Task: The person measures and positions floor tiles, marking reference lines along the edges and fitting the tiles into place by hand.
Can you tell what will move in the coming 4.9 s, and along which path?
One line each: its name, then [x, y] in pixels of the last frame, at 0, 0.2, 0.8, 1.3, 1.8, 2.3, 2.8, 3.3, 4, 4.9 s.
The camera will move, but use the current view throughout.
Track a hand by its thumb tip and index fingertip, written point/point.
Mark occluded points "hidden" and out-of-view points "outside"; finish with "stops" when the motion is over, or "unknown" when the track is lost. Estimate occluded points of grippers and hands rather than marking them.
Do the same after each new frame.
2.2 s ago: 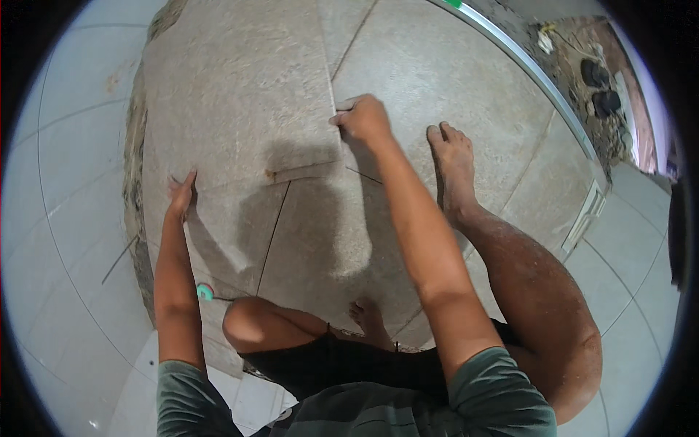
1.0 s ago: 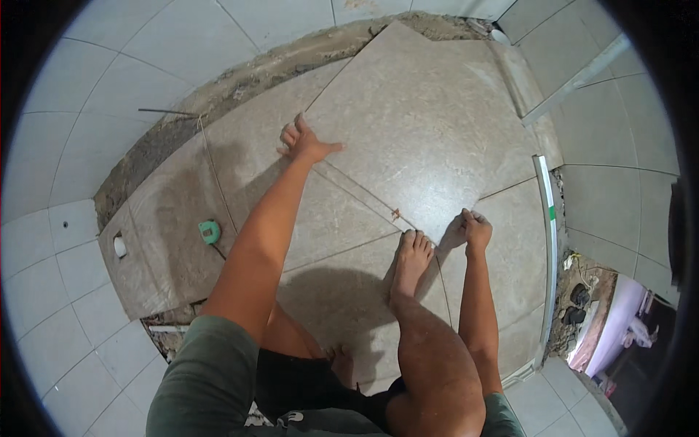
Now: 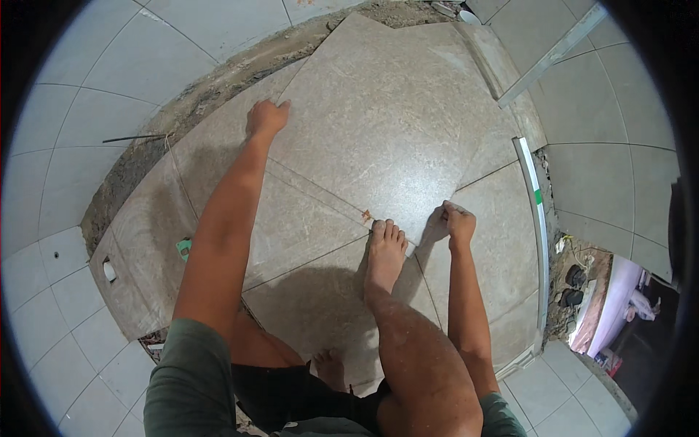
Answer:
large beige floor tile with notched corner: [374, 116] [376, 112] [373, 114] [378, 114] [378, 118] [387, 123] [380, 120] [377, 125] [368, 118] [370, 127]
left hand: [288, 106]/[266, 104] [284, 101]/[272, 99] [294, 92]/[279, 92] [291, 93]/[272, 99] [286, 90]/[263, 98] [285, 92]/[260, 99] [281, 94]/[254, 97] [284, 94]/[257, 97] [252, 143]/[244, 148] [259, 150]/[246, 149]
right hand: [442, 202]/[441, 205] [448, 196]/[446, 198] [454, 188]/[455, 190] [451, 191]/[450, 188] [449, 192]/[449, 186] [448, 193]/[446, 194] [444, 195]/[444, 198] [444, 196]/[449, 194] [450, 196]/[449, 196] [452, 197]/[454, 198]

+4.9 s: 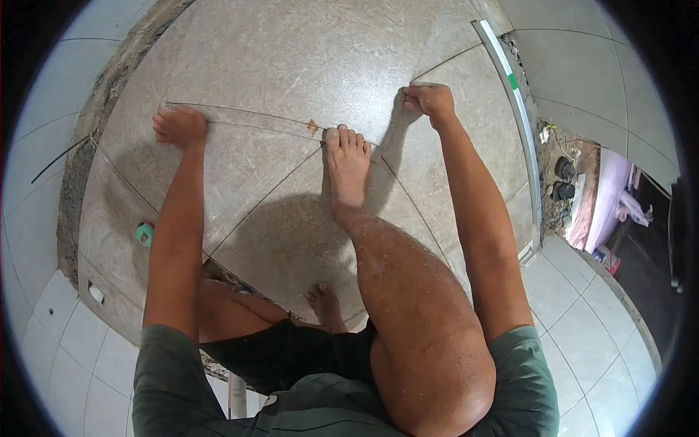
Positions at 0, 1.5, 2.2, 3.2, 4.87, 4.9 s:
large beige floor tile with notched corner: [306, 33] [295, 25] [304, 31] [310, 31] [318, 21] [319, 21]
left hand: [191, 98]/[178, 103] [179, 100]/[177, 106] [175, 103]/[168, 105] [173, 101]/[168, 105] [199, 41]/[183, 45] [199, 41]/[183, 44]
right hand: [421, 90]/[423, 91] [419, 92]/[417, 93] [408, 105]/[407, 109] [388, 154]/[388, 154] [411, 85]/[410, 93] [411, 86]/[410, 94]

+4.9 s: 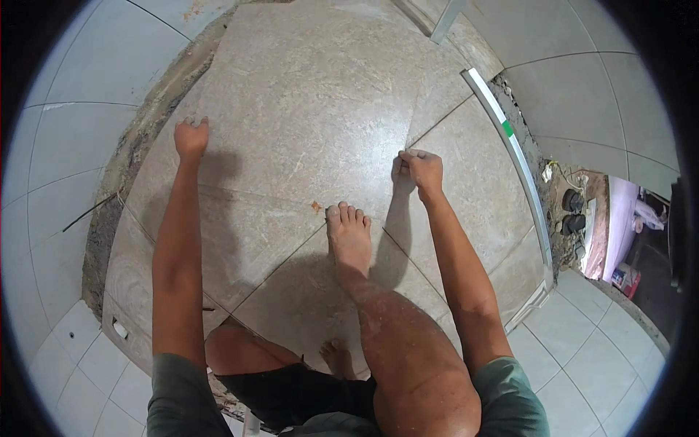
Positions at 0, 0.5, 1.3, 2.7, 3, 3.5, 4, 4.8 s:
large beige floor tile with notched corner: [308, 98] [301, 101] [298, 110] [292, 121] [288, 122] [285, 118] [282, 121] [291, 115]
left hand: [204, 119]/[190, 120] [206, 124]/[192, 124] [202, 128]/[189, 133] [266, 192]/[217, 155] [265, 190]/[216, 154] [269, 190]/[220, 150] [270, 190]/[221, 149] [268, 193]/[216, 153]
right hand: [400, 153]/[399, 160] [404, 153]/[402, 158] [401, 157]/[402, 161] [313, 247]/[307, 213] [315, 257]/[308, 218] [321, 225]/[316, 204] [349, 232]/[352, 220] [329, 234]/[327, 221]

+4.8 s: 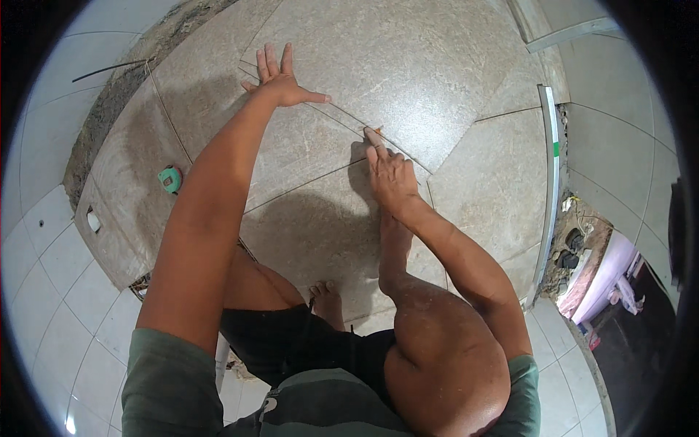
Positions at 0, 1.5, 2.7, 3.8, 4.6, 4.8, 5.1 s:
large beige floor tile with notched corner: [388, 42] [377, 29] [401, 32] [371, 24] [390, 20] [422, 45] [421, 47]
left hand: [327, 105]/[286, 47] [332, 106]/[291, 50] [304, 101]/[266, 44] [283, 85]/[248, 37] [296, 86]/[256, 41] [295, 88]/[256, 40] [301, 90]/[263, 38]
right hand: [376, 169]/[377, 155] [461, 126]/[477, 130] [493, 246]/[505, 255] [495, 245]/[507, 254] [420, 181]/[428, 175] [424, 175]/[428, 173] [422, 168]/[426, 172]

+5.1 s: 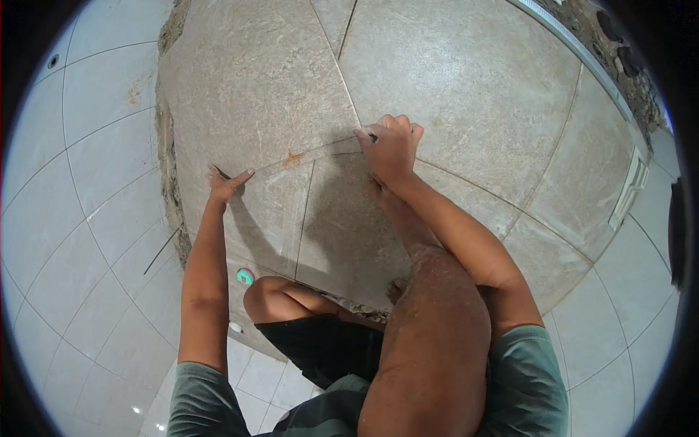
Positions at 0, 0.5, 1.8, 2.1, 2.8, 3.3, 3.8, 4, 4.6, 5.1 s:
large beige floor tile with notched corner: [251, 71] [246, 71] [231, 81] [226, 87] [238, 85] [250, 79] [256, 79] [242, 94] [238, 102] [225, 104]
left hand: [249, 173]/[207, 167] [247, 174]/[203, 171] [239, 171]/[207, 173] [206, 177]/[198, 183] [195, 133]/[193, 142] [190, 138]/[184, 149] [185, 146]/[189, 153] [194, 154]/[192, 154] [209, 186]/[211, 188] [214, 178]/[213, 184]
right hand: [356, 135]/[366, 133] [350, 138]/[361, 139] [356, 133]/[374, 142] [365, 128]/[379, 124] [379, 126]/[392, 128] [361, 132]/[371, 136] [361, 133]/[372, 134] [366, 130]/[379, 132] [374, 120]/[382, 121] [381, 110]/[389, 112]

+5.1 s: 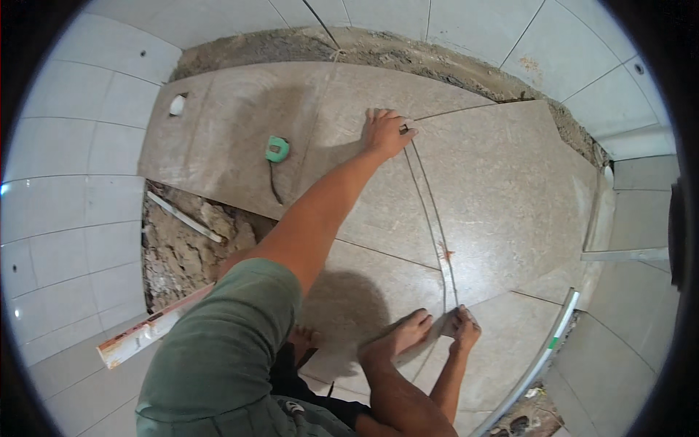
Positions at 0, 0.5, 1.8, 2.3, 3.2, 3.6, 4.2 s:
large beige floor tile with notched corner: [497, 184] [498, 178] [492, 189] [494, 188] [493, 185] [480, 195] [476, 177]
left hand: [416, 134]/[404, 125] [416, 138]/[406, 124] [415, 147]/[404, 139] [420, 149]/[404, 133] [419, 143]/[401, 130] [402, 131]/[396, 124] [389, 107]/[381, 99]
right hand: [463, 306]/[459, 309] [465, 315]/[461, 317] [459, 331]/[454, 336] [460, 326]/[457, 327] [461, 318]/[455, 320] [443, 324]/[444, 320] [429, 377]/[437, 377]

